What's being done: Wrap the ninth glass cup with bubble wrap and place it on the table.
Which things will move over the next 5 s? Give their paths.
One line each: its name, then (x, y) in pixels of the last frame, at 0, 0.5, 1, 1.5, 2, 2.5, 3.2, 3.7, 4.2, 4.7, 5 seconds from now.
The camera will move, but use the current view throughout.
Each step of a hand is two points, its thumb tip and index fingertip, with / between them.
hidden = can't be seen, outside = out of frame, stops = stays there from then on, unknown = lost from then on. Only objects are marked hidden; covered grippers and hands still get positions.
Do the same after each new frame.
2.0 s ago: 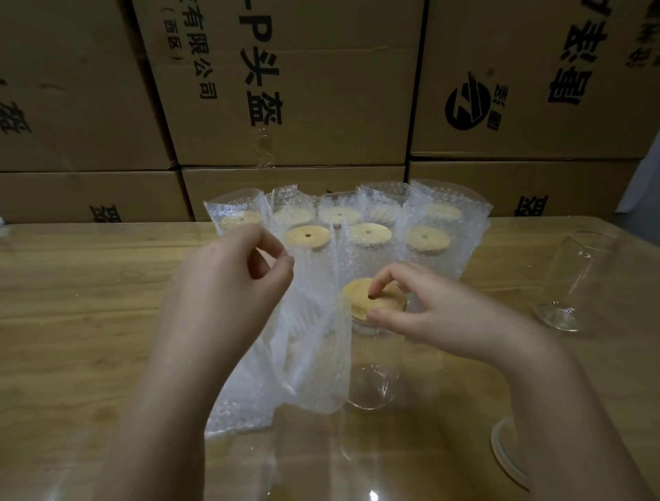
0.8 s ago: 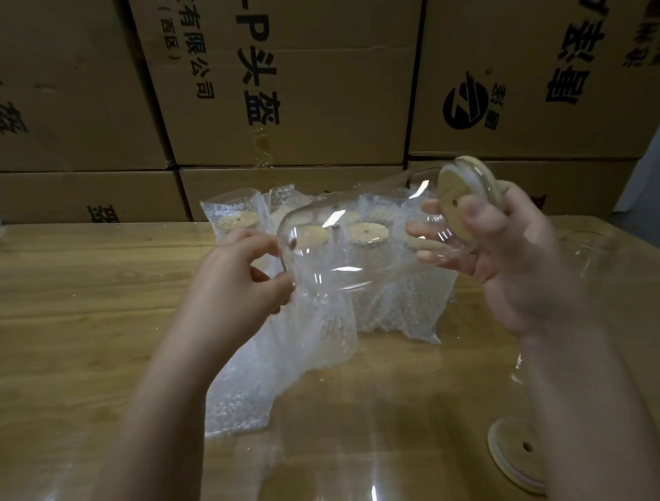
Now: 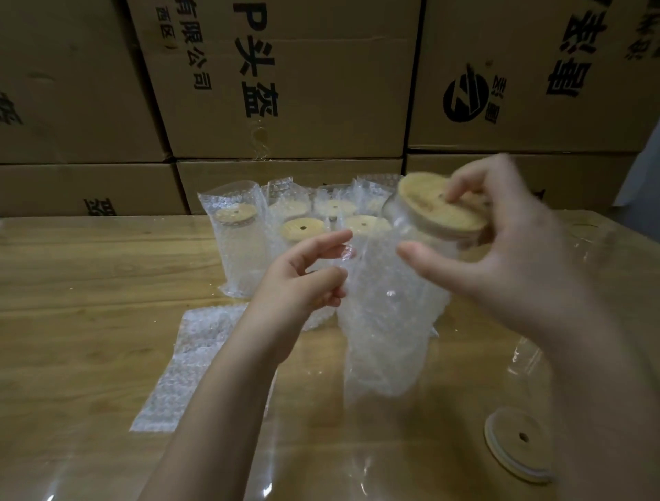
glass cup with wooden lid: (407, 274) (369, 329) (373, 335) (372, 336) (361, 345) (361, 343) (355, 328) (361, 328) (365, 324) (409, 298) (562, 208)
bubble wrap bag: (387, 315) (369, 349) (373, 351) (373, 347) (359, 331) (357, 335) (355, 319) (360, 321) (361, 315) (398, 281) (582, 169)
left hand: (348, 278)/(354, 235) (332, 278)/(341, 225) (366, 312)/(360, 291) (352, 299)/(349, 298) (317, 253)/(310, 258) (299, 274)/(303, 269) (294, 258)/(295, 258) (312, 262)/(294, 229) (355, 343)/(348, 301) (318, 289)/(335, 306) (318, 310)/(330, 324)
right hand: (399, 246)/(443, 195) (343, 322)/(363, 267) (429, 265)/(386, 274) (405, 278)/(389, 284) (428, 272)/(409, 273) (405, 278)/(402, 282) (410, 263)/(410, 265) (414, 264)/(414, 223) (367, 356)/(360, 286) (415, 305)/(391, 268) (557, 207)/(564, 165)

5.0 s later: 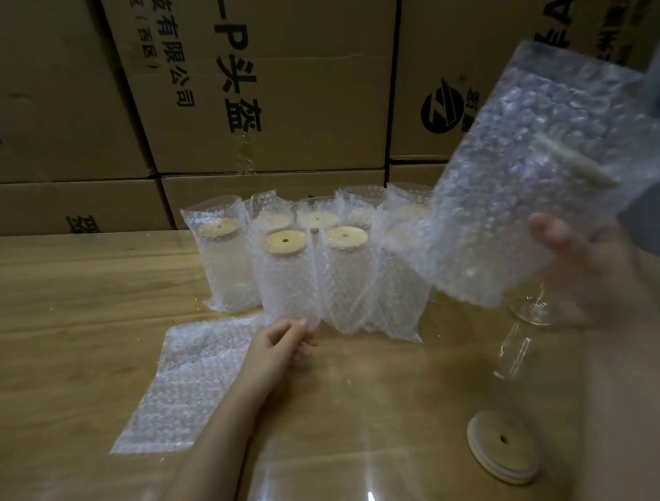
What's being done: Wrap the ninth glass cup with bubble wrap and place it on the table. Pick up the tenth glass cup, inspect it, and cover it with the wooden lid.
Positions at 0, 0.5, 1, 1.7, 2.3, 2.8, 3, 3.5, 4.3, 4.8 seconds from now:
glass cup with wooden lid: (521, 217) (477, 274) (475, 285) (450, 276) stops
bubble wrap bag: (536, 181) (480, 261) (478, 269) (457, 266) (455, 267) (459, 271) stops
clear glass cup: (538, 294) (538, 294) (538, 294) (538, 294) (538, 294) (538, 294) (568, 280) (589, 250) (351, 347) (346, 356)
left hand: (303, 322)/(315, 335) (306, 328)/(310, 323) (309, 329)/(311, 323) (310, 330)/(312, 322) (311, 332)/(315, 325) (330, 357)/(323, 362) (329, 361)/(324, 364) (325, 369)/(323, 371) (319, 338)/(305, 322) (328, 353)/(297, 313)
right hand: (519, 216)/(524, 177) (450, 259)/(502, 250) (447, 266)/(513, 257) (426, 290)/(474, 259) (427, 293)/(471, 263) (465, 297)/(486, 280) (550, 275)/(573, 236) (579, 264)/(595, 267) (386, 347)/(383, 328) (383, 349)/(401, 315)

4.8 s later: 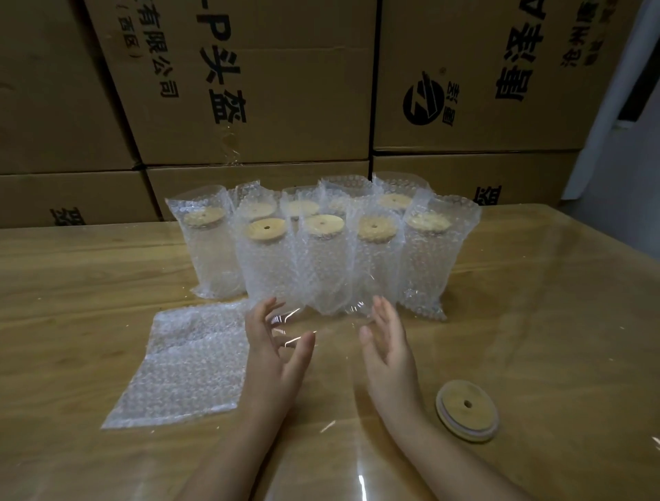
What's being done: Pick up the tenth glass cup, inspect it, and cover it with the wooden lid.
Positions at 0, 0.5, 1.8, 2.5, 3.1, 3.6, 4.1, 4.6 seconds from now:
clear glass cup: (322, 331) (330, 346) (322, 334) (325, 346) (327, 354) (322, 373) (335, 365) (349, 325)
left hand: (306, 330)/(277, 293) (294, 329)/(291, 302) (272, 320)/(275, 302) (280, 323)/(287, 298) (308, 343)/(316, 330) (287, 328)/(313, 341) (356, 400)/(355, 312) (357, 322)/(345, 281)
right hand: (360, 327)/(376, 296) (379, 317)/(370, 287) (379, 307)/(345, 296) (370, 318)/(358, 290) (361, 312)/(346, 322) (345, 373)/(345, 324) (383, 304)/(361, 300) (367, 322)/(368, 290)

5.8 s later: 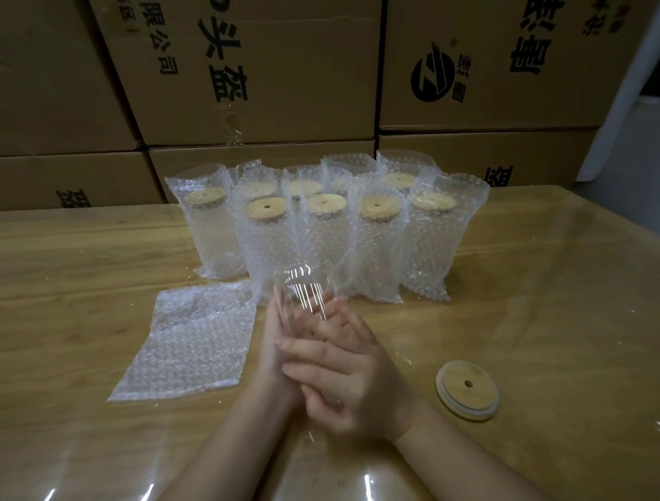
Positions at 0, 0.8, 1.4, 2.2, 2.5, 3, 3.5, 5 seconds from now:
clear glass cup: (312, 315) (359, 307) (355, 315) (343, 316) stops
round wooden lid: (467, 389) (467, 389) (467, 389) (410, 308) (402, 248) (327, 259) (343, 264) (333, 263)
left hand: (286, 281)/(339, 296) (378, 347)/(318, 267) (382, 345)/(319, 263) (371, 346)/(310, 269) (372, 340)/(313, 271) (372, 338)/(318, 275) (332, 307)/(317, 269) (356, 284)/(335, 256)
right hand: (303, 367)/(285, 356) (386, 281)/(337, 280) (370, 296)/(355, 318) (390, 294)/(394, 276) (399, 260)/(421, 232) (335, 285)/(338, 265) (331, 289)/(340, 262) (330, 305)/(350, 265)

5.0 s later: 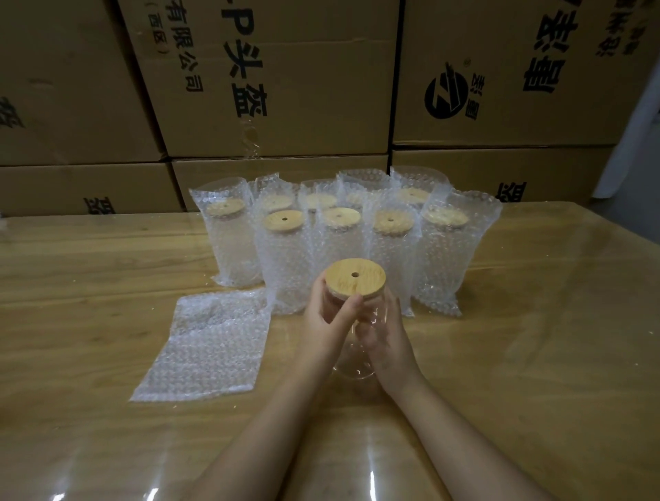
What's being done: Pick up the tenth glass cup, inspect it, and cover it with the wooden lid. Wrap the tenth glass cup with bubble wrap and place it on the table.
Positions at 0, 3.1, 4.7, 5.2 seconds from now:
clear glass cup: (356, 325) (339, 333) stops
bubble wrap bag: (211, 346) (316, 256) (319, 301) (334, 305)
left hand: (370, 296)/(349, 268) (207, 251)/(225, 247) (333, 223)/(318, 228) unknown
right hand: (344, 315)/(364, 277) (353, 215)/(327, 211) (310, 253)/(289, 251) unknown

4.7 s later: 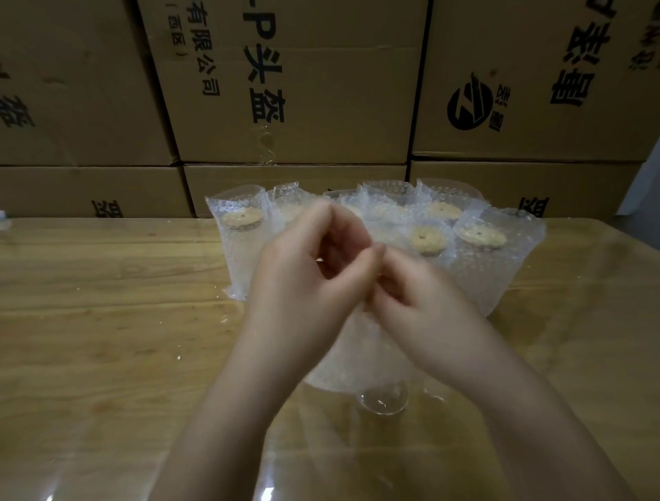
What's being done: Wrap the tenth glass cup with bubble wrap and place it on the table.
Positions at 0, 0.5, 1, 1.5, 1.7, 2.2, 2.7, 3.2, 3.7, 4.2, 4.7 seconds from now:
clear glass cup: (383, 377) (383, 377) (383, 377) (383, 377) (389, 359) (401, 338) (401, 245) (422, 259) (392, 324) (374, 348) (378, 354)
round wooden lid: hidden hidden hidden (392, 303) (393, 302) (406, 282) (498, 186) (480, 200) (399, 261) (376, 297) (379, 287)
bubble wrap bag: (361, 336) (381, 342) (402, 348) (300, 314) (306, 315) (315, 330) (315, 339) (364, 314) (383, 355) (371, 363) (378, 375)

